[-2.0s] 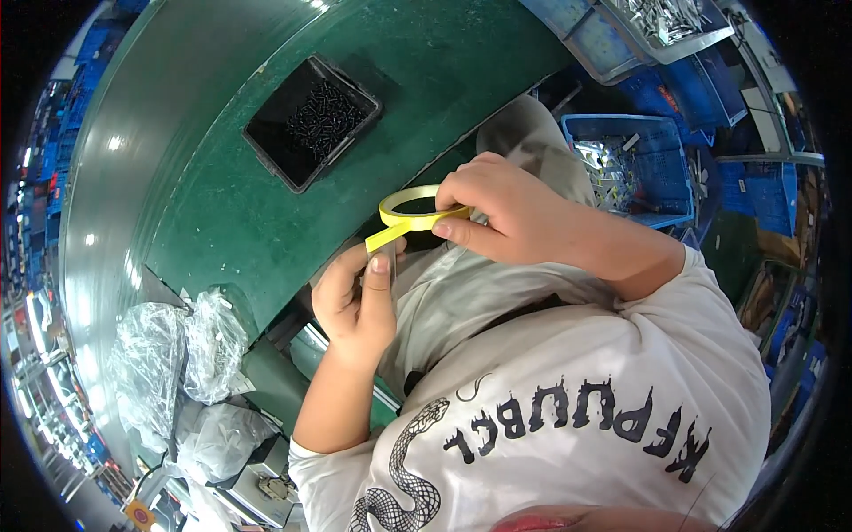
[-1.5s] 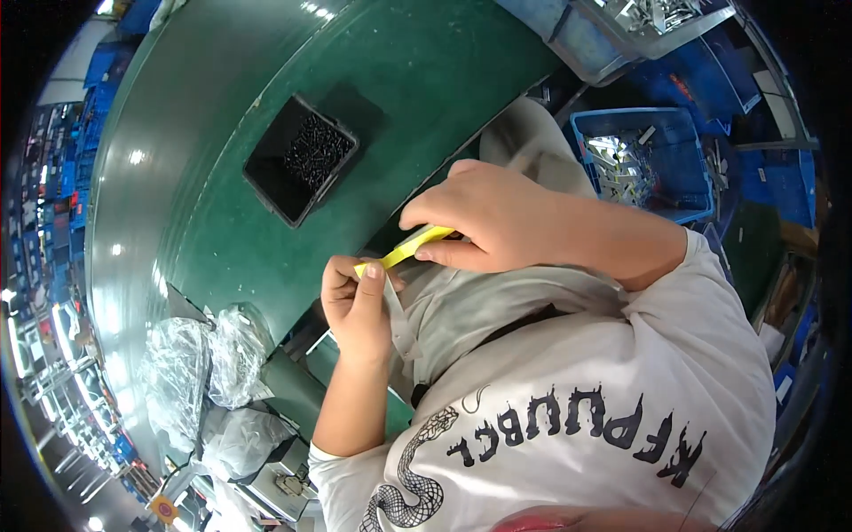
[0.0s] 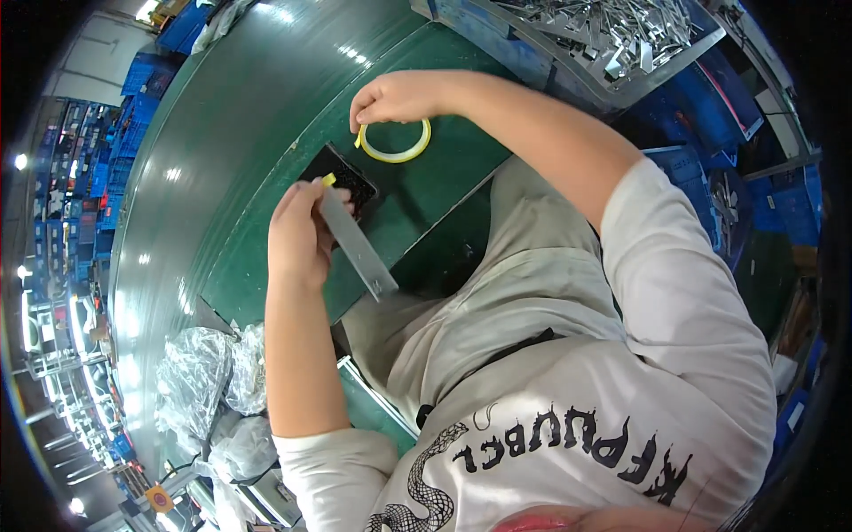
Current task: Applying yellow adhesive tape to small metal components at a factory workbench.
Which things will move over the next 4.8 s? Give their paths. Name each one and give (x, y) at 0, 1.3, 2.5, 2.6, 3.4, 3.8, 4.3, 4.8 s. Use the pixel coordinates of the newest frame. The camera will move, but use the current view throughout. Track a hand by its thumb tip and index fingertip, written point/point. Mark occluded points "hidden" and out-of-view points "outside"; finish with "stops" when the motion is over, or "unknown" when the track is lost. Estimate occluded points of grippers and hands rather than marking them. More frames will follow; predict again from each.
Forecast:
yellow tape roll: (394, 133) (428, 168) (428, 168) (428, 168) (428, 168) (437, 196) (426, 277) (425, 281)
flat silver metal strip: hidden hidden outside outside (402, 307) (405, 320) (416, 330) (416, 332)
left hand: (315, 181)/(323, 191) (428, 329)/(383, 275) (425, 297)/(421, 287) (422, 294)/(418, 284) (379, 287)/(395, 276) (388, 289)/(400, 292) (405, 300)/(417, 301) (407, 303)/(418, 302)
right hand: (359, 126)/(358, 135) (643, 201)/(645, 195) outside outside (420, 243)/(422, 223) (454, 224)/(453, 212) (446, 296)/(448, 279) (445, 299)/(446, 283)

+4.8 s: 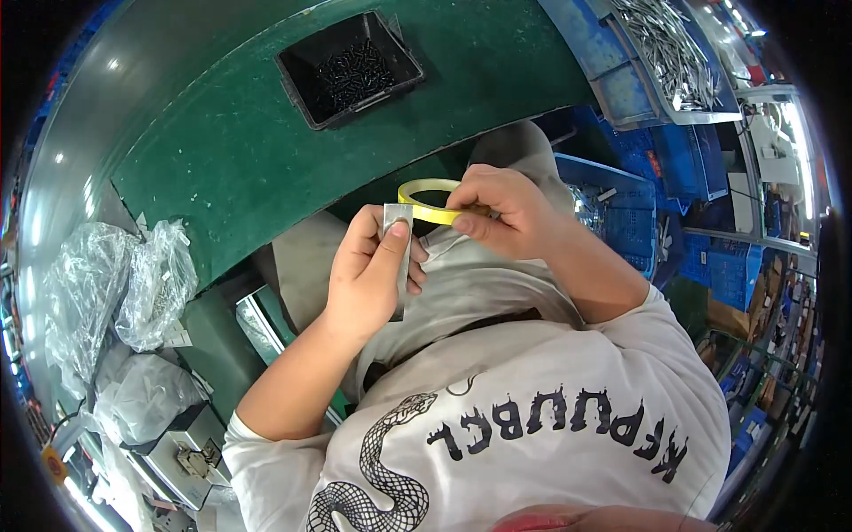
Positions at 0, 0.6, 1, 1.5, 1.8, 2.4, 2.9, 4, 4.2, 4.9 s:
yellow tape roll: (434, 201) (430, 207) (428, 210) (442, 197) (443, 197) (460, 193) (460, 198) (473, 190) stops
flat silver metal strip: (399, 262) (394, 253) (396, 280) (376, 249) (361, 235) (377, 256) (374, 251) (367, 243) (368, 243) (371, 252)
left hand: (399, 223)/(409, 226) (407, 226)/(414, 238) (396, 227)/(408, 251) (397, 231)/(384, 207) (376, 218)/(366, 211) (377, 225)/(363, 226) (398, 237)/(355, 211) (356, 218)/(356, 213) (356, 219)/(358, 211) (360, 222)/(363, 217)
right hand: (453, 229)/(453, 211) (448, 237)/(448, 220) (437, 242)/(439, 223) (440, 238)/(436, 210) (455, 239)/(430, 204) (469, 234)/(444, 205) (465, 233)/(439, 203) (459, 240)/(435, 206) (459, 239)/(434, 202) (454, 233)/(430, 198)

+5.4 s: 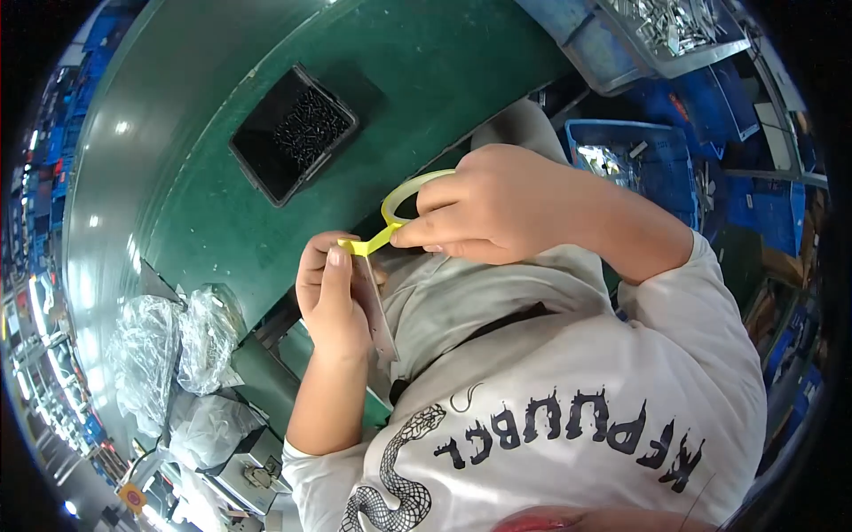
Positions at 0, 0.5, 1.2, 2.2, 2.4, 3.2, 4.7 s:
yellow tape roll: (422, 199) (397, 69) (388, 39) (389, 65) stops
flat silver metal strip: (371, 302) (325, 183) (307, 141) (517, 228) (647, 160) hidden hidden
left hand: (333, 246)/(349, 247) (296, 98)/(301, 110) (281, 88)/(291, 95) (491, 297)/(473, 200) (403, 289)/(389, 250) (377, 259)/(367, 255) (382, 263)/(376, 230)
right hand: (441, 248)/(406, 239) (368, 79)/(355, 82) (345, 58)/(339, 61) (528, 239)/(510, 225) (636, 196)/(631, 174) (638, 54)/(621, 44) (389, 284)/(402, 263)

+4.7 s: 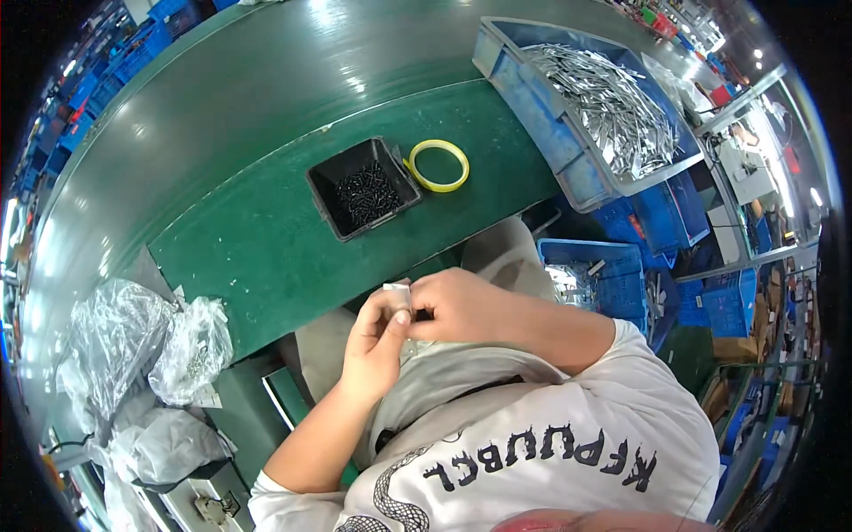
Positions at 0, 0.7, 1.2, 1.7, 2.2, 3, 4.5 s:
yellow tape roll: (438, 165) (483, 205) (439, 292) (435, 296) (432, 304) (441, 293) (437, 290)
flat silver metal strip: (401, 310) (393, 328) (402, 339) (404, 343) (398, 348) (395, 330) (398, 339)
left hand: (403, 316)/(403, 289) (385, 302)/(397, 303) (397, 310)/(409, 314) (400, 311)/(416, 317) (397, 304)/(410, 328) (409, 321)/(399, 310) (394, 318)/(375, 303)
right hand: (409, 333)/(418, 320) (505, 225)/(498, 220) (470, 293)/(468, 294) (463, 302)/(466, 299) (460, 317)/(463, 307) (454, 320)/(461, 306) (439, 317)/(448, 303)

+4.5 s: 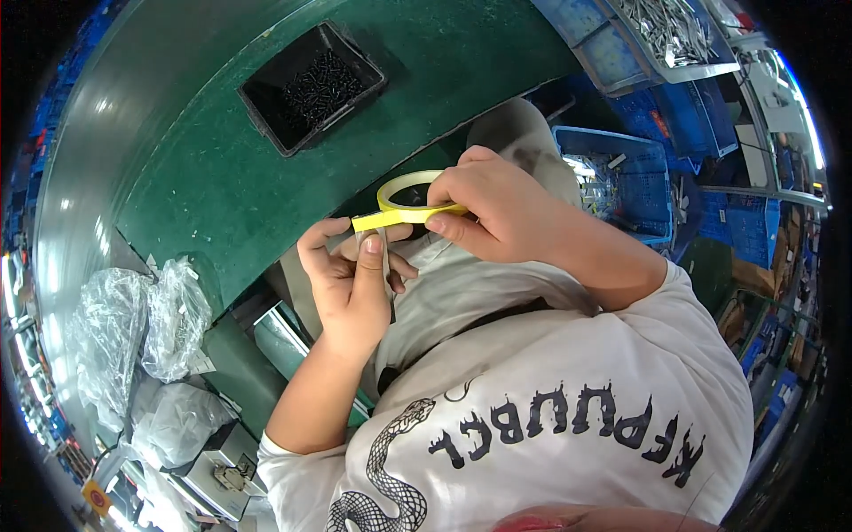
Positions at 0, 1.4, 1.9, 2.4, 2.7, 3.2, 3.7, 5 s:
flat silver metal strip: (381, 265) (382, 261) (379, 266) (371, 248) (367, 246) (369, 243) (367, 253) (385, 276)
left hand: (373, 238)/(347, 223) (376, 236)/(356, 219) (390, 244)/(352, 221) (390, 242)/(356, 219) (388, 240)/(356, 213) (379, 243)/(352, 204) (362, 242)/(358, 204) (356, 238)/(362, 227)

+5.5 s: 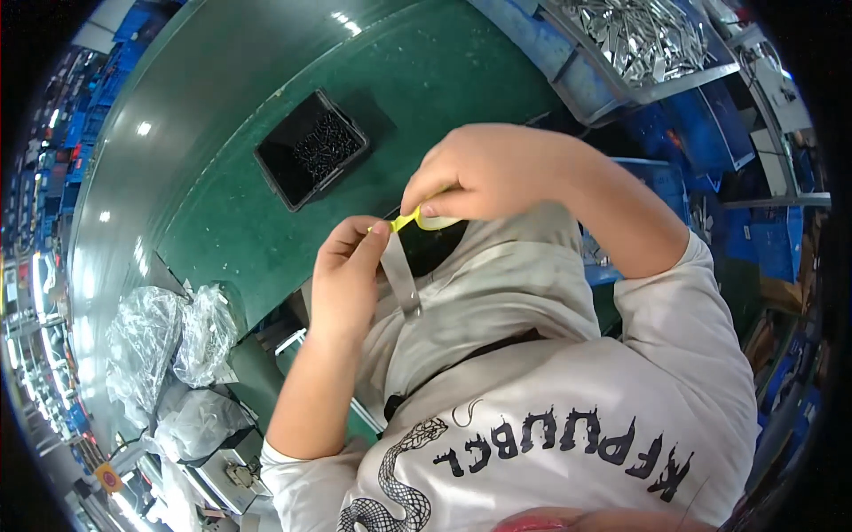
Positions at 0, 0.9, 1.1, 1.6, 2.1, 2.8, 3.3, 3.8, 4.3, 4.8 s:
yellow tape roll: (439, 210) (394, 101) (393, 102) (403, 111) (413, 117) stops
flat silver metal strip: (399, 271) (339, 148) (339, 148) (318, 237) (458, 279) hidden hidden hidden hidden hidden
flat silver metal strip: hidden hidden hidden hidden hidden hidden hidden outside (556, 37) (347, 281)
left hand: (371, 220)/(383, 227) (320, 110)/(327, 117) (322, 113)/(327, 119) (255, 182)/(275, 178) (446, 259)/(454, 235) (393, 277)/(381, 261) (396, 275)/(378, 264) (403, 280)/(389, 266) (406, 283)/(400, 263) (325, 267)/(348, 255)
right hand: (428, 213)/(411, 213) (355, 89)/(350, 104) (357, 90)/(352, 105) (410, 154)/(387, 147) (451, 304)/(432, 281) (663, 74)/(667, 71) (617, 13)/(618, 14) outside (578, 55)/(573, 57) (408, 275)/(404, 282)

